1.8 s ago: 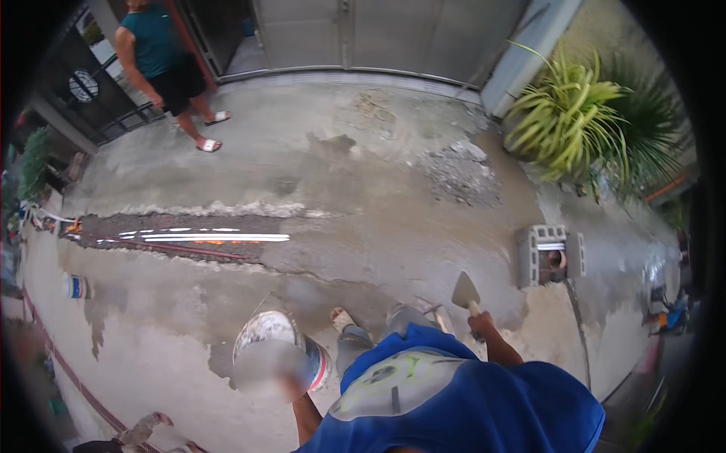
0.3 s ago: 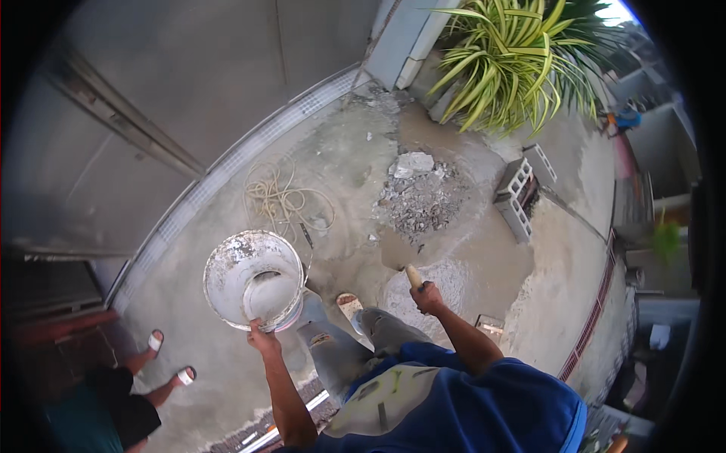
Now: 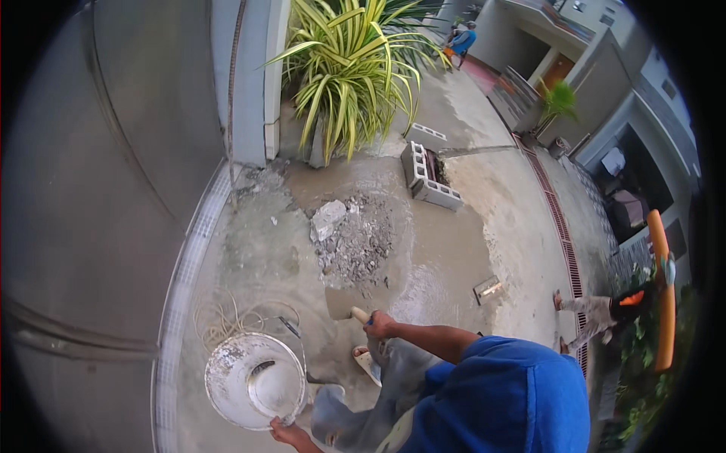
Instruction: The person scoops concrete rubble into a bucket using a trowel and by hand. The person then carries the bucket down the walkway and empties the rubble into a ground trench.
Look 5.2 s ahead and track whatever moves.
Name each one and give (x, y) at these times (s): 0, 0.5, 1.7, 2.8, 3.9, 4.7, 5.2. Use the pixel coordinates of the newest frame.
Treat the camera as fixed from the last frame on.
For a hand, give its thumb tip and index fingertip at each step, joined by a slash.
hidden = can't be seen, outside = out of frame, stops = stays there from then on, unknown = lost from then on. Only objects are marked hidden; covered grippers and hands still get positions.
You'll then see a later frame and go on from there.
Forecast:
white plastic bucket with blue and red label: (256, 381) (262, 307) (258, 271) stops
trowel with wooden and blue handle: (353, 310) (317, 266) (313, 268) (216, 324) (237, 404) (215, 364) (198, 327)
left hand: (273, 417)/(270, 412) (261, 343)/(258, 335) (252, 287)/(251, 288) (314, 357)/(311, 359) (305, 368)/(301, 373) stops
right hand: (364, 325)/(370, 317) (316, 272)/(320, 268) (320, 277)/(320, 270) (231, 323)/(224, 314) (280, 391)/(284, 386) (236, 351)/(235, 343) (204, 324)/(201, 317)

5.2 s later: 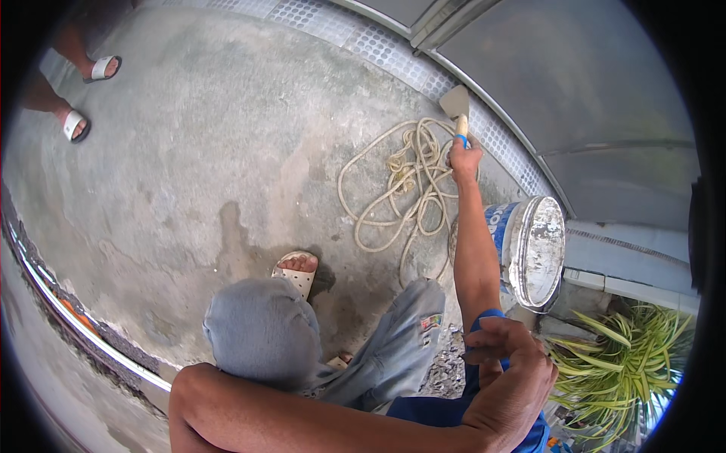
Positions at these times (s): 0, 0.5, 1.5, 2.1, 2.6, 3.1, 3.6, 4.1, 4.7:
trowel with wooden and blue handle: (462, 118) (478, 117) (468, 118) (457, 140) (428, 229) (417, 231) (431, 231) (424, 232) (425, 239)
left hand: (517, 372)/(492, 348) (513, 371)/(496, 350) (507, 368)/(491, 347) (479, 297)/(470, 292) (449, 267)/(448, 265) (420, 319)/(423, 310) (435, 366)/(442, 358) (417, 338)/(452, 323) (407, 359)/(440, 336)
right hand: (468, 131)/(474, 129) (469, 135)/(477, 131) (461, 136)/(470, 133) (453, 174)/(458, 165) (410, 271)/(429, 258) (398, 260)/(417, 248) (399, 265)/(408, 256) (409, 266)/(413, 254) (409, 271)/(410, 262)

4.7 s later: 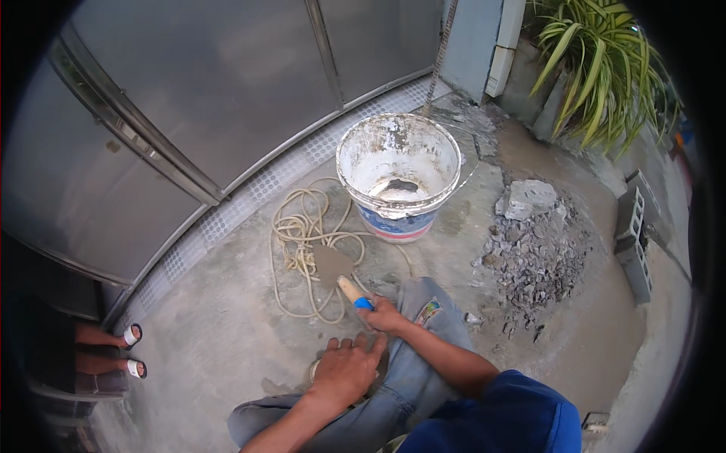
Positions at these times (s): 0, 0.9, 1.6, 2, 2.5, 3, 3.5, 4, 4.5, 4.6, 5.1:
trowel with wooden and blue handle: (343, 281) (353, 282) (297, 238) (257, 211) (250, 209) (252, 210) (251, 210) (251, 209) (248, 213) (249, 209) (294, 256)
left hand: (371, 372)/(377, 334) (353, 345)/(361, 312) (376, 347)/(373, 319) (342, 318)/(304, 271) (327, 307)/(286, 263) (309, 318)/(281, 259) (312, 305)/(283, 259) (320, 300)/(296, 255) (327, 307)/(295, 260) (335, 309)/(304, 257) (230, 278)/(218, 241)
right hand: (358, 309)/(361, 299) (356, 304)/(357, 298) (321, 264)/(326, 265) (270, 225)/(275, 229) (260, 219)/(267, 224) (264, 219)/(270, 222) (264, 218)/(270, 221) (264, 217)/(270, 221) (261, 220)/(268, 224) (263, 215)/(270, 219) (329, 290)/(326, 287)

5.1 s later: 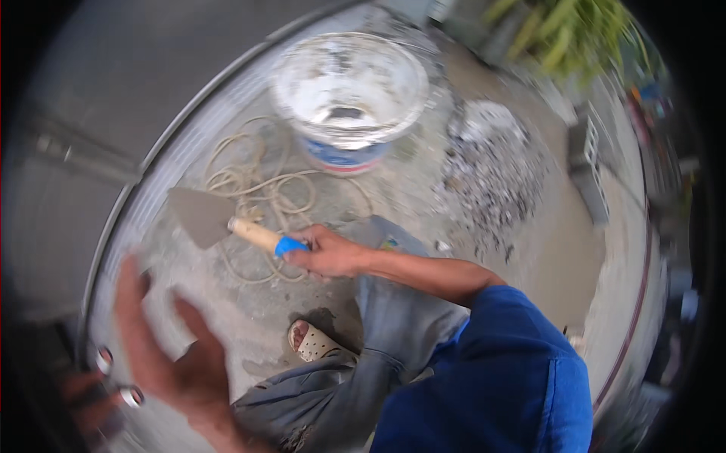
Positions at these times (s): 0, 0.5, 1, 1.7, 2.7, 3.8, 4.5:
white plastic bucket with blue and red label: (347, 102) (347, 102) (343, 106) (417, 111) (403, 125) (431, 128) (424, 119)
trowel with wooden and blue handle: (235, 225) (505, 201) (479, 275) (484, 247) (482, 206) (492, 300) (494, 199)
left hand: (166, 301)/(130, 258) (259, 147)/(233, 158) (296, 129)/(292, 143) (435, 102)/(411, 73) (462, 112)/(438, 95) (449, 153)/(443, 101) (448, 154)/(446, 106)
right hand: (287, 256)/(281, 252) (500, 237)/(496, 234) (483, 288)/(473, 296) (481, 249)/(471, 258) (476, 205)/(470, 215) (491, 301)/(482, 308) (488, 195)/(485, 200)

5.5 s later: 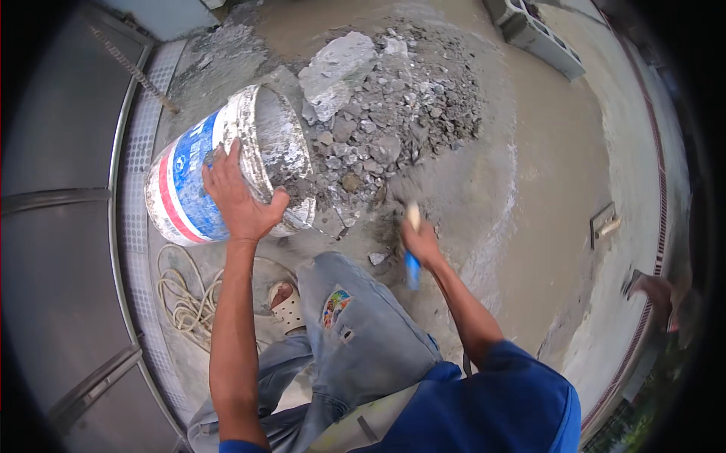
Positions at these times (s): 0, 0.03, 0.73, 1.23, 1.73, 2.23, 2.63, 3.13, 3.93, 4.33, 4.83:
trowel with wooden and blue handle: (412, 211) (404, 194) (347, 200) (485, 177) (467, 148) (460, 226) (397, 172) (323, 206) (363, 167) (355, 198) (405, 208)
left hand: (278, 185)/(237, 139) (280, 185)/(239, 138) (276, 174)/(237, 128) (275, 183)/(235, 138) (270, 174)/(232, 129) (271, 174)/(233, 126) (275, 173)/(237, 128) (273, 176)/(233, 129) (281, 180)/(240, 133) (273, 170)/(234, 125) (264, 162)/(231, 121)
right hand: (412, 226)/(413, 237) (398, 203)/(400, 215) (347, 218)/(353, 209) (478, 191)/(488, 181) (466, 164)/(471, 159) (445, 236)/(450, 237) (391, 183)/(393, 185) (349, 231)/(348, 202) (356, 169)/(357, 186) (356, 204)/(365, 202) (398, 221)/(405, 219)

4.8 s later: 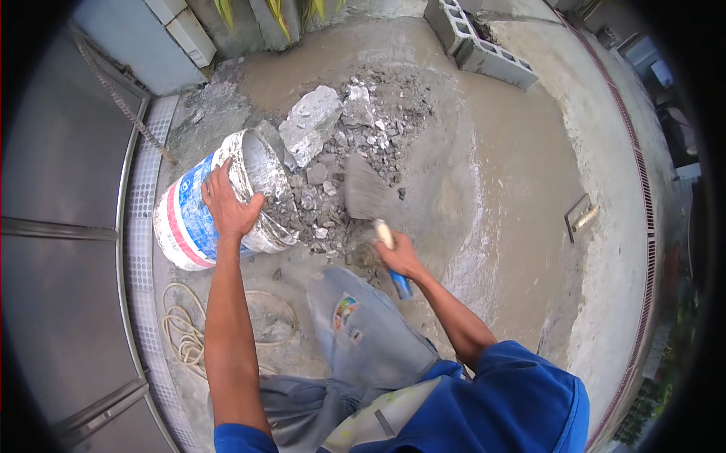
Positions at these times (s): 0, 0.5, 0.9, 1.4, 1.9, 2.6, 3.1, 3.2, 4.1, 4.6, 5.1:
white plastic bucket with blue and red label: (227, 199) (222, 198) (221, 192) (221, 193) (219, 201) (195, 248) (177, 274) (174, 279) (185, 293) (164, 265) (177, 225)
trowel with wooden and blue handle: (379, 225) (398, 213) (398, 213) (398, 213) (398, 213) (398, 213) (398, 213) (398, 213) (398, 213) (398, 213) (408, 221)
large flat concrete chunk: (311, 123) (311, 123) (321, 117) (314, 119) (293, 132) (311, 130) (238, 164) (221, 179) (215, 186) stops
small pale concrete fragment: hidden hidden (226, 145) (226, 145) (226, 145) (226, 145) (226, 145) (226, 145) (240, 161) (295, 156) (295, 156)
left hand: (257, 191)/(231, 157) (275, 184)/(243, 151) (273, 199)/(244, 166) (274, 230)/(245, 199) (280, 233)/(252, 203) (164, 305)/(136, 299) (138, 325)/(124, 311) (138, 327)/(126, 315) (141, 349)/(131, 345) (124, 312)/(117, 303) (134, 271)/(132, 263)
right hand: (377, 241)/(383, 241) (408, 198)/(423, 186) (328, 130)/(338, 142) (313, 125)/(322, 133) (304, 139)/(325, 121) (319, 126)/(326, 123) (239, 161)/(244, 156) (221, 175)/(226, 170) (226, 156)/(225, 154) (366, 158)/(371, 147) (403, 243)/(413, 241)

